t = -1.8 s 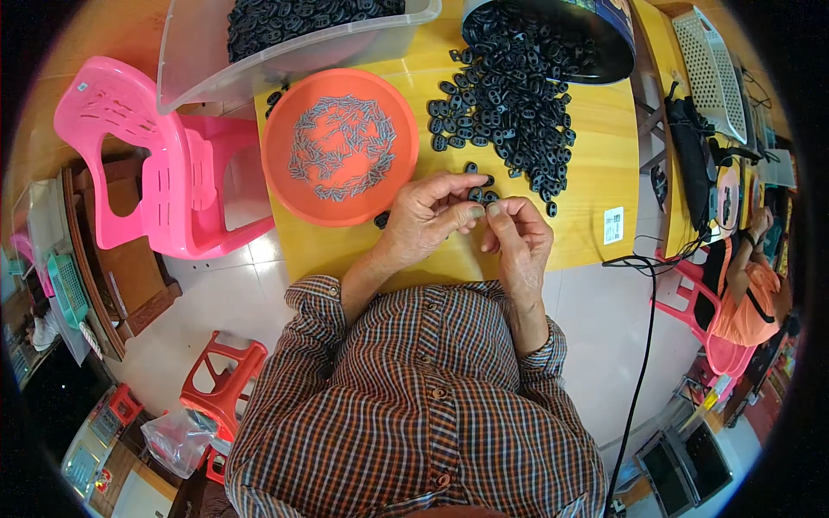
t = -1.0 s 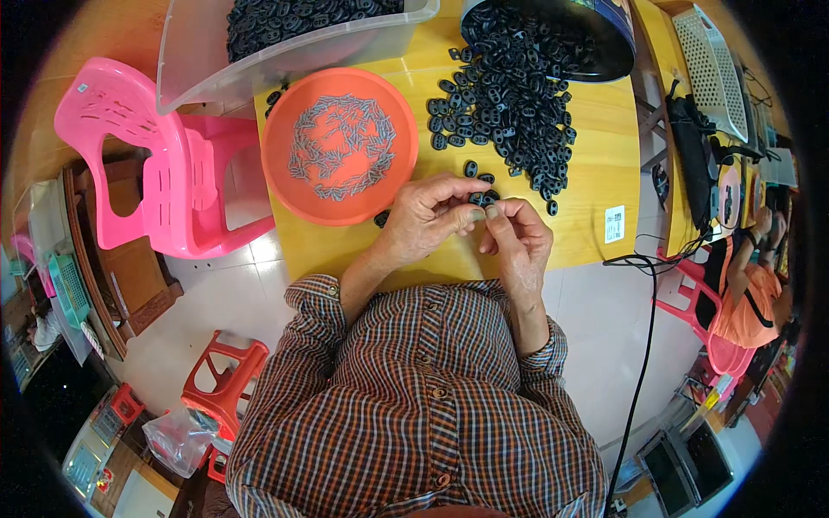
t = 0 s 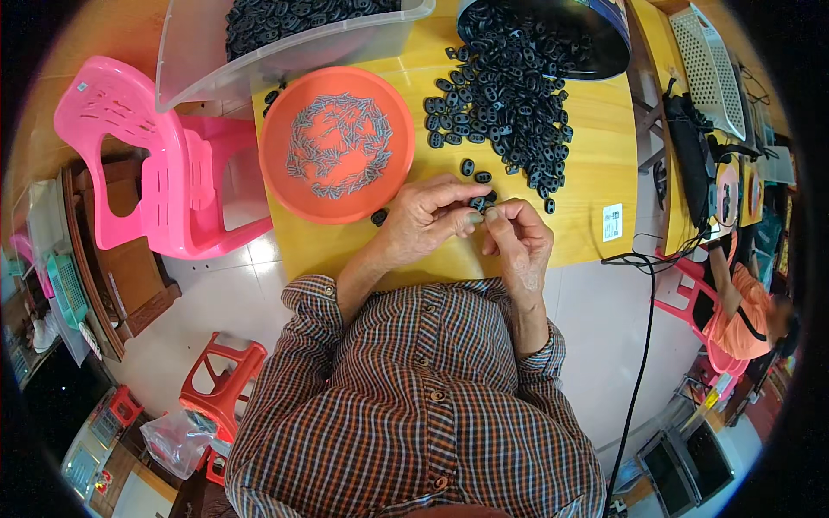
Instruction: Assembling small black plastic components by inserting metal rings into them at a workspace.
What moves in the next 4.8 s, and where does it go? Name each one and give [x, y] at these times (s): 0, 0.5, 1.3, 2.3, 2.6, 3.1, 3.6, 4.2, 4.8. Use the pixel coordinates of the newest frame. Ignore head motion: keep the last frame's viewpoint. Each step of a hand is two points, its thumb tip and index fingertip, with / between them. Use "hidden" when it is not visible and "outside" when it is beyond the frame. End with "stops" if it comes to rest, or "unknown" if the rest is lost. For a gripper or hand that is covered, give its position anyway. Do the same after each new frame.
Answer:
left hand: [469, 214]/[486, 190] [470, 218]/[487, 196] [469, 219]/[484, 198] [470, 221]/[483, 196] [470, 215]/[482, 190] [470, 212]/[482, 186] [469, 206]/[477, 181] [468, 204]/[475, 175] [468, 201]/[473, 175]
right hand: [492, 213]/[492, 218] [491, 213]/[490, 218] [492, 216]/[489, 223] [492, 212]/[490, 213] [495, 210]/[492, 211] [501, 211]/[496, 205] [507, 207]/[499, 201] [493, 211]/[487, 216] [481, 217]/[482, 205]

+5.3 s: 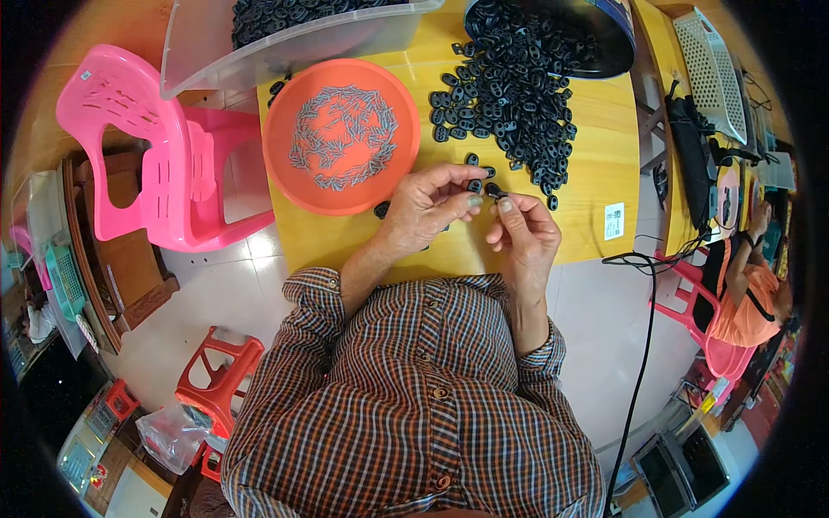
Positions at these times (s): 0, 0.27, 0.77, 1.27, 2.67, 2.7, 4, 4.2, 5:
black oval plastic buckle: [500, 197] [498, 197] [495, 198] hidden [487, 205] [487, 205] [488, 215] stops
left hand: [473, 199]/[480, 173] [475, 201]/[483, 175] [476, 201]/[484, 175] [476, 202]/[484, 176] [476, 207]/[486, 184] [476, 208]/[486, 185] [476, 215]/[489, 193] [476, 215]/[489, 193] [476, 220]/[493, 199]

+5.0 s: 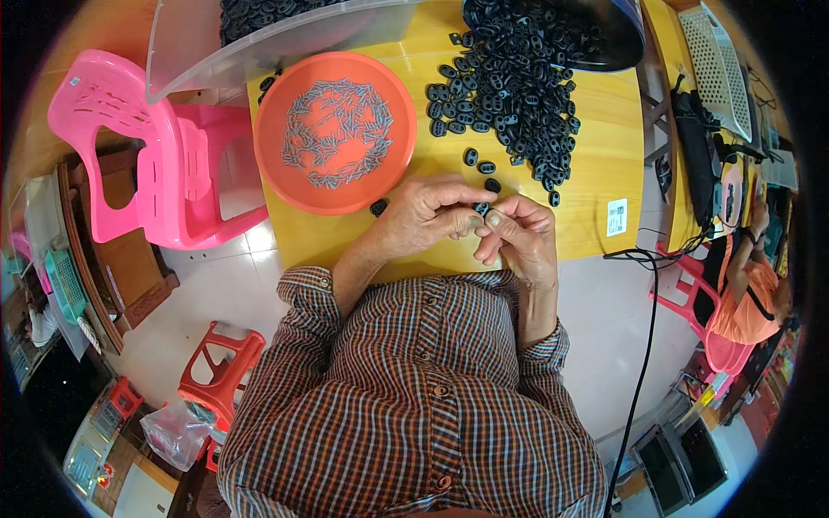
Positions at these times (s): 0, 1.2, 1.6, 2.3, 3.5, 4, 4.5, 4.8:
black oval plastic buckle: [487, 215] [485, 218] [484, 217] [476, 250] [443, 218] [439, 227] stops
left hand: [475, 217]/[493, 196] [475, 220]/[491, 202] [479, 222]/[491, 206] [430, 243]/[441, 227] [377, 206]/[359, 179] [384, 209]/[365, 184] [375, 207]/[368, 190] [372, 206]/[364, 190]
right hand: [497, 214]/[491, 219] [494, 216]/[491, 222] [492, 216]/[491, 222] [479, 247]/[479, 244] [452, 222]/[454, 221] stops

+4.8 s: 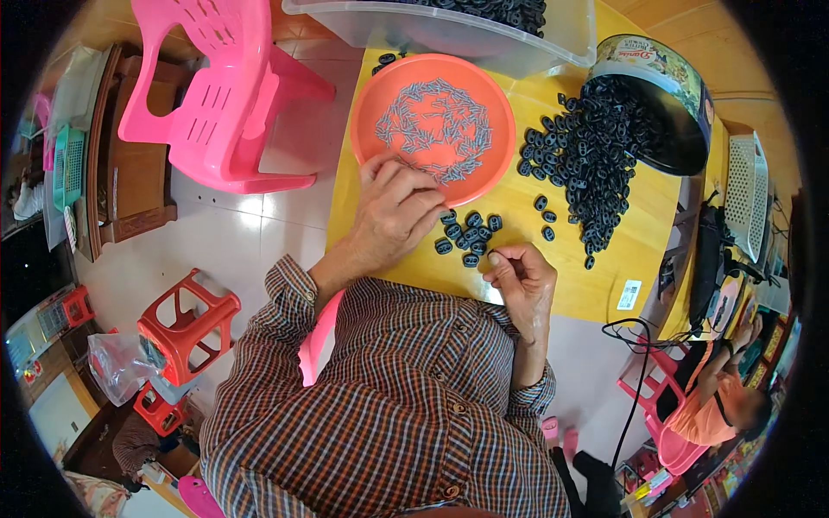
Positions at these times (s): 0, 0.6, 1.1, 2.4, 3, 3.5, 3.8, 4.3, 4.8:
black oval plastic buckle: [488, 258] [490, 259] [487, 260] [515, 271] [524, 263] hidden hidden hidden hidden
handful of black plastic buckles: hidden hidden hidden hidden [588, 225] [587, 213] [571, 221] [568, 227] [568, 227]
left hand: [437, 213]/[439, 195] [441, 217]/[438, 180] [435, 209]/[438, 197] [508, 261]/[514, 246] [518, 259]/[520, 259] [515, 253]/[516, 252] stops
right hand: [499, 256]/[499, 257] [499, 259]/[500, 260] [493, 258]/[496, 259] [513, 273]/[519, 270] [527, 267]/[533, 266] [575, 227]/[584, 211] [560, 235]/[565, 222] [578, 244]/[583, 236] [583, 223]/[589, 216]

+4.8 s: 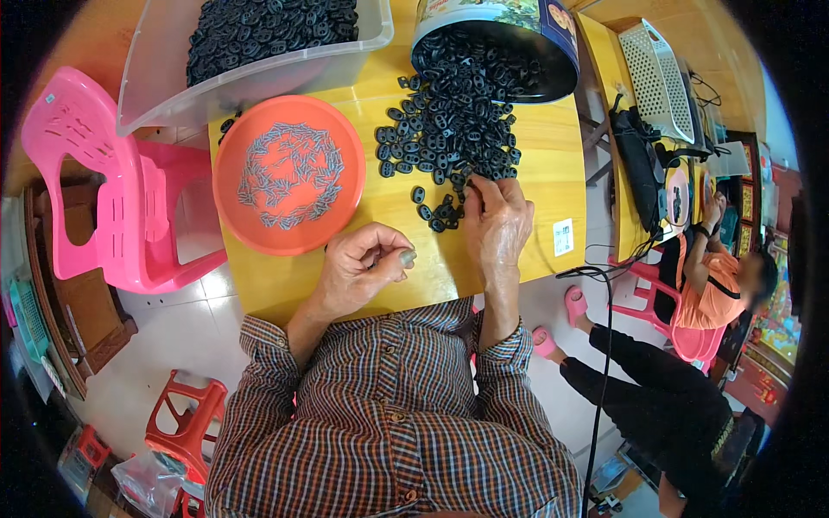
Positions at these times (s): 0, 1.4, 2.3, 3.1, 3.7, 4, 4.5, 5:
left hand: [407, 257]/[407, 250] [420, 232]/[422, 219] [418, 227]/[420, 218] [420, 231]/[424, 223] stops
right hand: [476, 192]/[479, 183] [443, 235]/[441, 224] [438, 239]/[439, 224] [451, 232]/[442, 231] [445, 239]/[437, 240] [445, 238]/[438, 240] [447, 239]/[442, 238] [438, 243]/[433, 239]

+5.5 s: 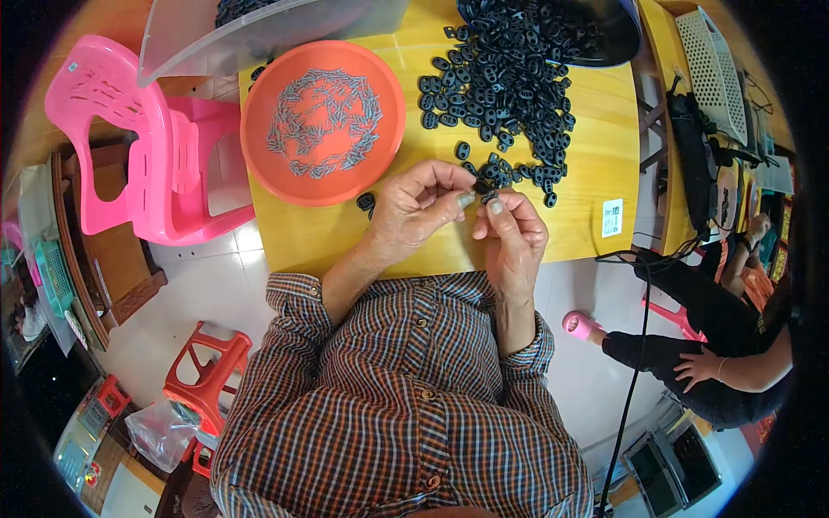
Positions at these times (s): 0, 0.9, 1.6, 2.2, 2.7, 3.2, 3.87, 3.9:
right hand: [497, 205]/[492, 202] [487, 205]/[483, 207] stops

